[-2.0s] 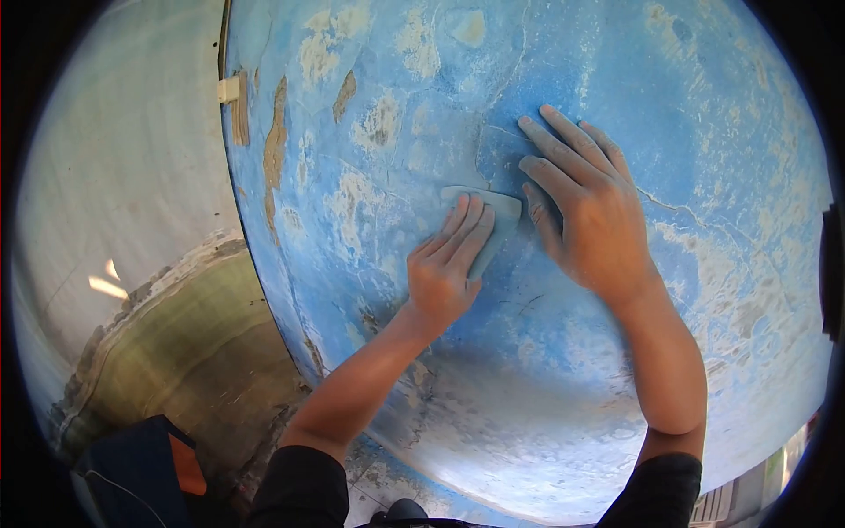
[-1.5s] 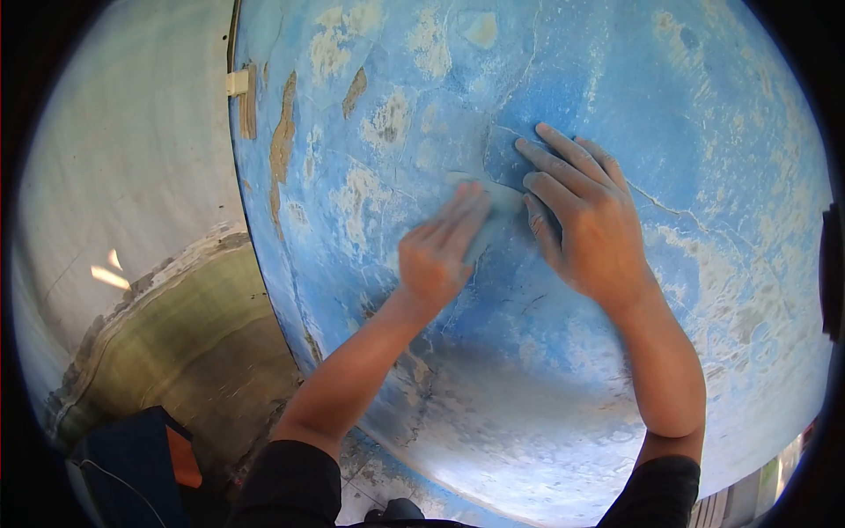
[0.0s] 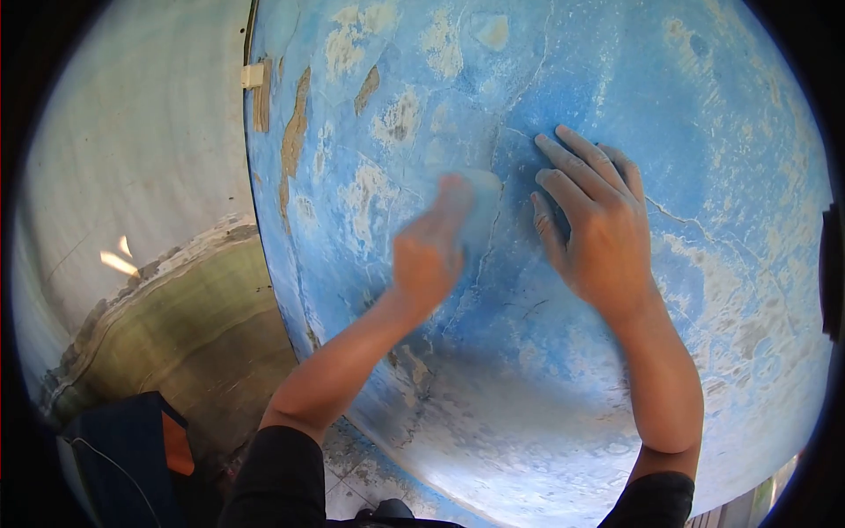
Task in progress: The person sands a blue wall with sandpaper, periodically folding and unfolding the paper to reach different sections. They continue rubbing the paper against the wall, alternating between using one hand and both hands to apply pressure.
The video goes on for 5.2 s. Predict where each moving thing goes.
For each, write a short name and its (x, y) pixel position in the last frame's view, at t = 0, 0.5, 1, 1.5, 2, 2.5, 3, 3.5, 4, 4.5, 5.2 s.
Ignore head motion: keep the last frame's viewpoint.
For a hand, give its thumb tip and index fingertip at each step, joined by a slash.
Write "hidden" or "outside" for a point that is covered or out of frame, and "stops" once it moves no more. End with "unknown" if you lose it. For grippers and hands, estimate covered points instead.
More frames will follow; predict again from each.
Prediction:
blue dusty sandpaper: (469, 205) (469, 183) (450, 193) (462, 201) (463, 233) (459, 217) (459, 230) (454, 218) (461, 208) (456, 243) (402, 260)
left hand: (449, 221)/(464, 185) (460, 200)/(463, 167) (443, 198)/(449, 163) (449, 214)/(462, 178) (451, 238)/(460, 209) (441, 234)/(457, 194) (440, 242)/(457, 210) (440, 228)/(452, 192) (457, 218)/(461, 191) (448, 245)/(457, 214) (397, 250)/(409, 257)
right hand: (549, 200)/(550, 182) (554, 204)/(552, 189) (552, 201)/(554, 186) (550, 189)/(553, 175) (561, 185)/(564, 170) (541, 195)/(536, 167) (542, 198)/(538, 177) (537, 202)/(540, 186) (543, 196)/(545, 176) (537, 200)/(539, 182) (454, 221)/(447, 197)

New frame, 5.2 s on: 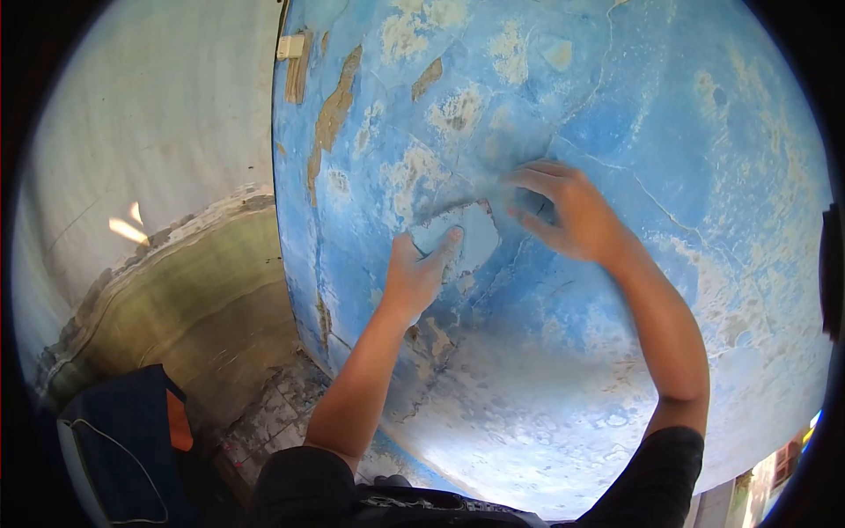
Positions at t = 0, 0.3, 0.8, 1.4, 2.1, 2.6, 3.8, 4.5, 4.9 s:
blue dusty sandpaper: (458, 238) (464, 261) (454, 276) (465, 279) (486, 223) (472, 251) (465, 221) (450, 229) (462, 233)
left hand: (458, 228)/(461, 235) (459, 279)/(468, 272) (461, 290)/(462, 272) (459, 310)/(464, 276) (493, 228)/(502, 196) (482, 258)/(482, 225) (466, 233)/(454, 200) (448, 235)/(448, 207) (452, 243)/(459, 213)
right hand: (516, 209)/(511, 188) (495, 259)/(497, 255) (496, 308)/(489, 295) (486, 274)/(490, 273) (549, 203)/(550, 177) (535, 211)/(534, 191) (524, 223)/(520, 208) (523, 237)/(518, 221) (515, 236)/(511, 216)

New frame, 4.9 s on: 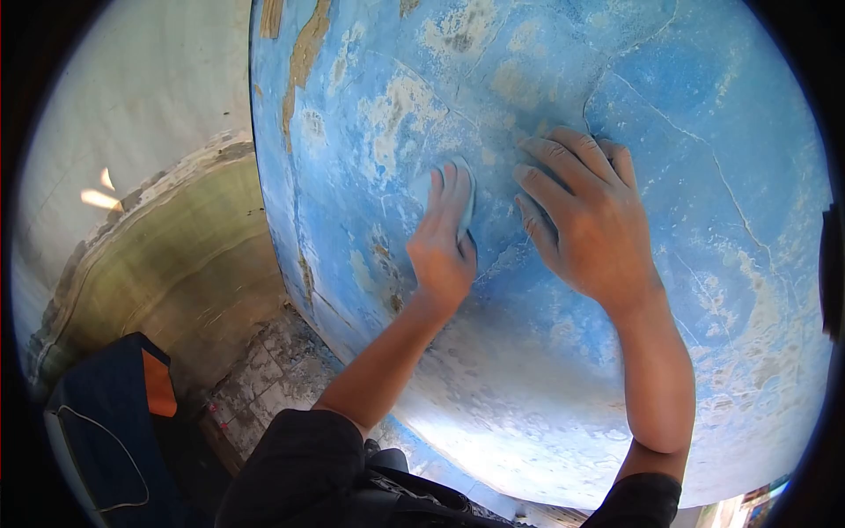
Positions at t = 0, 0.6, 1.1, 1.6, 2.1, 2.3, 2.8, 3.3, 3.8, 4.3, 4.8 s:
blue dusty sandpaper: (458, 194) (433, 200) (437, 197) (439, 181) (471, 208) (441, 194) (438, 190) (454, 194) (459, 206) (473, 209) (443, 189)
left hand: (443, 206)/(455, 166) (449, 197)/(443, 175) (457, 199)/(455, 188) (456, 191)/(461, 151) (470, 202)/(478, 167) (443, 189)/(449, 160) (449, 182)/(452, 151) (465, 192)/(467, 157) (467, 192)/(465, 163) (472, 194)/(473, 167) (446, 180)/(439, 157)
right hand: (532, 208)/(529, 178) (539, 222)/(535, 197) (535, 213)/(531, 190) (541, 214)/(537, 191) (538, 212)/(534, 187) (536, 214)/(533, 188) (536, 209)/(534, 185) (533, 216)/(533, 193) (534, 215)/(535, 189) (533, 213)/(532, 186) (542, 214)/(541, 186)

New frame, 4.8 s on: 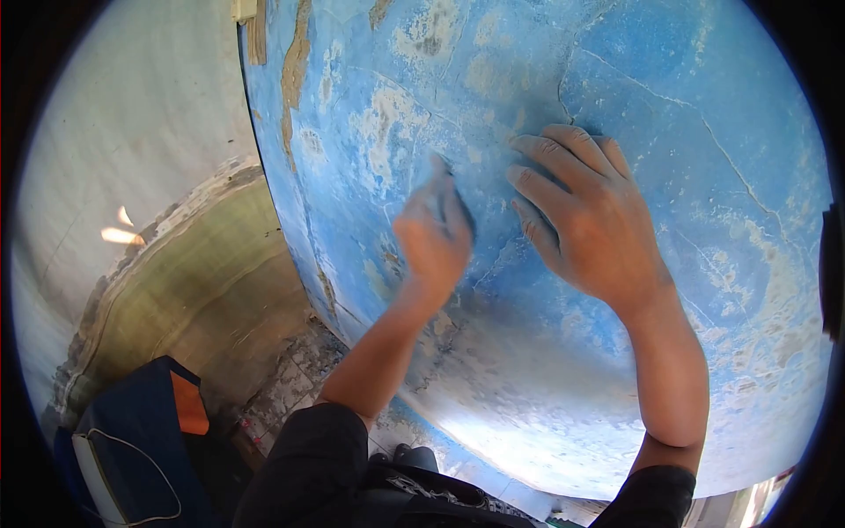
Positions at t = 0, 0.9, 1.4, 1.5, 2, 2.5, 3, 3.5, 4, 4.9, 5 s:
blue dusty sandpaper: (437, 193) (435, 204) (468, 207) (434, 203) (354, 316) (345, 315) (365, 291) (396, 153) (486, 146) (480, 116) (468, 87)
left hand: (438, 183)/(430, 162) (440, 191)/(432, 162) (482, 192)/(488, 183) (448, 187)/(452, 184) (341, 301)/(354, 286) (331, 364)/(342, 309) (372, 304)/(381, 295) (403, 165)/(410, 168) (460, 156)/(481, 112) (465, 156)/(499, 90) (449, 129)/(461, 60)
right hand: (530, 206)/(524, 178) (527, 196)/(522, 172) (543, 210)/(541, 184) (547, 208)/(545, 181) (419, 270)/(413, 266) (375, 301)/(367, 296) (421, 307)/(429, 304) (604, 87)/(598, 55) (593, 114)/(595, 91) (604, 130)/(609, 102) (599, 133)/(601, 104)

